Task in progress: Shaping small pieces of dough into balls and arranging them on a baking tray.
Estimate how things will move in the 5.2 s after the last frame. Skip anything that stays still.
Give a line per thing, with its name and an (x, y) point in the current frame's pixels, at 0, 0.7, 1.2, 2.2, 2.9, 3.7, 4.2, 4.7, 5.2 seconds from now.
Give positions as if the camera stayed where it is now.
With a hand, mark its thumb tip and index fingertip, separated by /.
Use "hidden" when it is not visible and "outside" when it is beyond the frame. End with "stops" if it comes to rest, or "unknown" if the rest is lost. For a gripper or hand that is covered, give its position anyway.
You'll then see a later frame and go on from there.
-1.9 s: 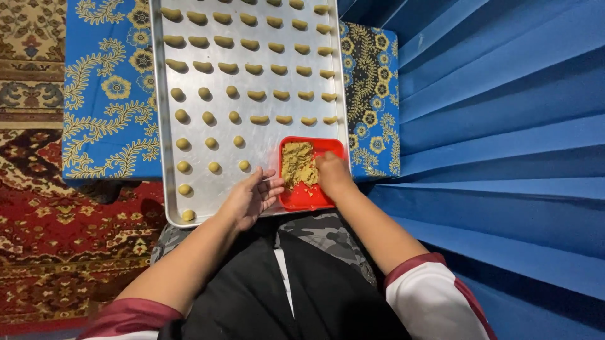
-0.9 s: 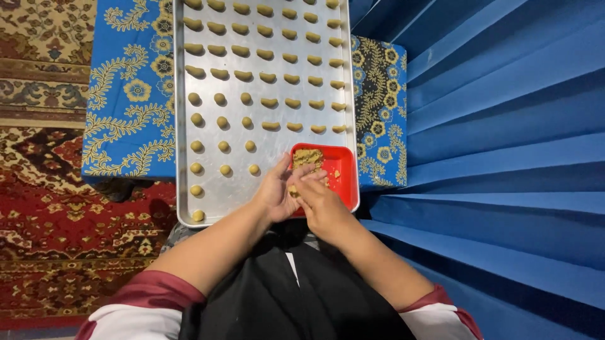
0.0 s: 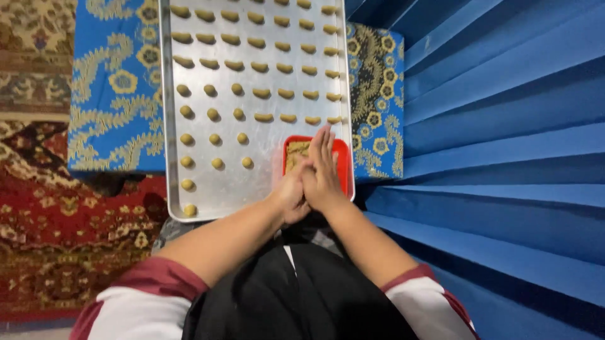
small yellow dough ball: hidden hidden hidden hidden hidden (238, 180) (234, 182) (230, 184) (225, 186)
left hand: (311, 151)/(331, 160) (306, 156)/(285, 148) (243, 143)/(310, 163) (195, 149)/(248, 149) (223, 154)/(255, 155) (220, 154)/(247, 161) (196, 158)/(232, 166) (181, 231)/(191, 162) (189, 151)/(240, 159)
right hand: (305, 168)/(320, 130) (280, 164)/(324, 119) (238, 228)/(259, 157) (185, 231)/(195, 166) (202, 196)/(211, 152) (232, 160)/(239, 122) (227, 158)/(242, 117) (228, 181)/(232, 137) (213, 168)/(231, 118)

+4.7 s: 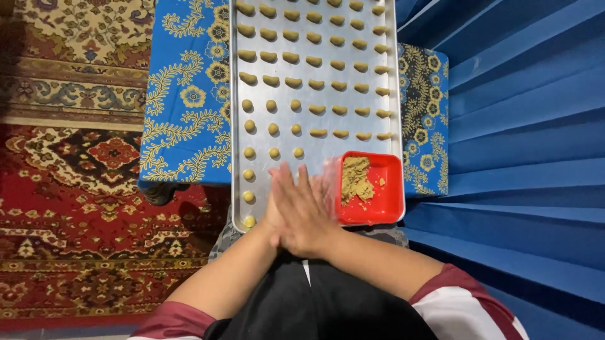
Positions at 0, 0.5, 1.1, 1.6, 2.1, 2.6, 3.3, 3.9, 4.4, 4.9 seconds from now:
small yellow dough ball: (301, 200) (299, 202) hidden hidden hidden (285, 198) (275, 197) stops
left hand: (269, 246)/(272, 178) (263, 166)/(314, 176) (267, 164)/(313, 157) (274, 169)/(315, 188) (259, 154)/(294, 171) (212, 131)/(230, 130) (218, 132)/(235, 131) (217, 131)/(233, 132) (218, 131)/(233, 132) (222, 130)/(237, 132)
right hand: (294, 196)/(302, 154) (296, 184)/(305, 136) (280, 224)/(280, 179) (291, 186)/(314, 141) (290, 209)/(281, 197) (281, 207)/(278, 192) (271, 207)/(272, 192) (276, 207)/(280, 189) (299, 187)/(304, 166) (305, 208)/(316, 199)

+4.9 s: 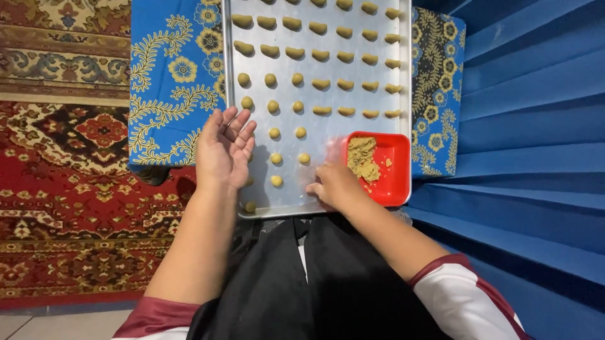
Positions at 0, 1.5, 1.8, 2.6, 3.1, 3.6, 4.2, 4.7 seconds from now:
small yellow dough ball: hidden hidden (372, 178) (380, 170) (385, 166) (377, 174) (368, 185) (378, 185)
left hand: (216, 110)/(233, 112) (311, 159)/(312, 157) (332, 185)/(327, 170) (345, 201)/(347, 191) (344, 202)/(347, 192) (343, 202)/(344, 197) (341, 202)/(345, 196) (381, 149)/(388, 161)
right hand: (307, 191)/(318, 182) (367, 177)/(368, 172) (374, 181)/(374, 174) (369, 177)/(368, 173) (386, 173)/(382, 164) (385, 188)/(383, 186) (369, 185)/(365, 179) (377, 186)/(382, 178)

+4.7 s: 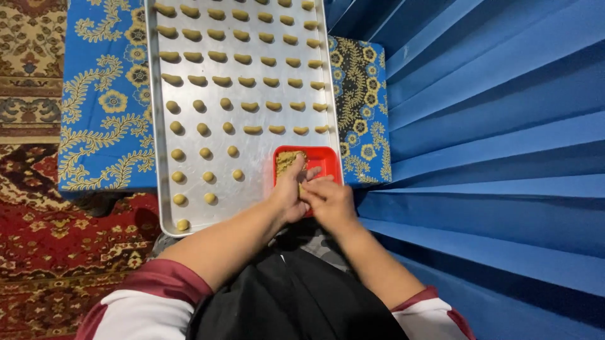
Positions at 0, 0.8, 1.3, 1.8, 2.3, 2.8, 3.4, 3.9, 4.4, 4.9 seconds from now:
left hand: (300, 158)/(317, 170) (315, 154)/(331, 161) (293, 151)/(321, 157) (297, 152)/(326, 169) (268, 160)/(312, 180) (280, 151)/(326, 171) (271, 155)/(304, 152) (283, 153)/(330, 166) (274, 145)/(312, 147) (270, 144)/(320, 159)
right hand: (299, 193)/(302, 185) (291, 201)/(304, 154) (294, 183)/(310, 149) (269, 204)/(299, 149) (297, 203)/(288, 197) (302, 176)/(316, 138) (278, 208)/(292, 162) (287, 167)/(323, 135) (262, 216)/(300, 155) (276, 210)/(291, 144)

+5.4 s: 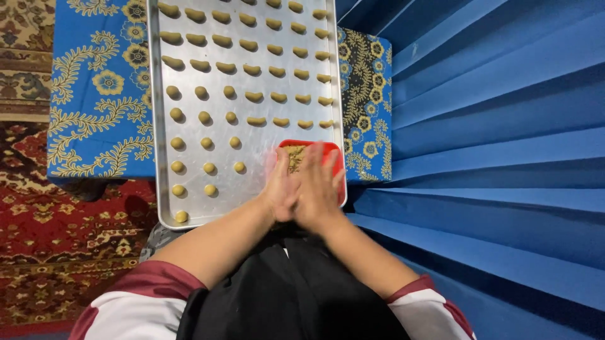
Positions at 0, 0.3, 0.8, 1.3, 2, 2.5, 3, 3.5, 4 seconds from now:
left hand: (279, 147)/(328, 167) (275, 152)/(324, 176) (299, 157)/(318, 166) (290, 144)/(293, 139) (297, 162)/(321, 177) (312, 160)/(336, 170) (297, 152)/(338, 170) (282, 152)/(323, 167) (275, 142)/(327, 158)
right hand: (285, 192)/(311, 149) (307, 190)/(311, 170) (300, 190)/(297, 190) (322, 176)/(321, 164) (268, 235)/(291, 167) (297, 171)/(328, 139) (266, 218)/(296, 160) (296, 173)/(321, 128) (258, 230)/(277, 160)

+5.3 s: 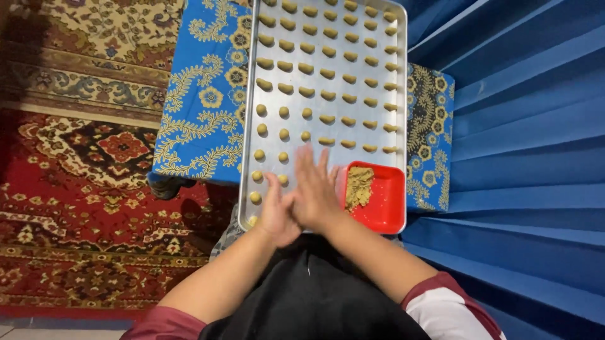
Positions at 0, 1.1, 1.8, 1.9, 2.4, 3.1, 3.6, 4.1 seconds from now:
small yellow dough ball: hidden (301, 208) (319, 199) (316, 199) (304, 198) stops
left hand: (266, 171)/(319, 176) (260, 162)/(324, 173) (238, 151)/(255, 150) (234, 151)/(250, 150) (238, 151)/(253, 152) (243, 152)/(256, 152) (239, 151)/(250, 152) (240, 151)/(250, 152)
right hand: (287, 193)/(296, 153) (290, 217)/(291, 172) (316, 207)/(317, 191) (312, 207)/(314, 194) (303, 205)/(303, 195) (303, 202)/(306, 193) (308, 189)/(311, 176) (307, 187)/(309, 177)

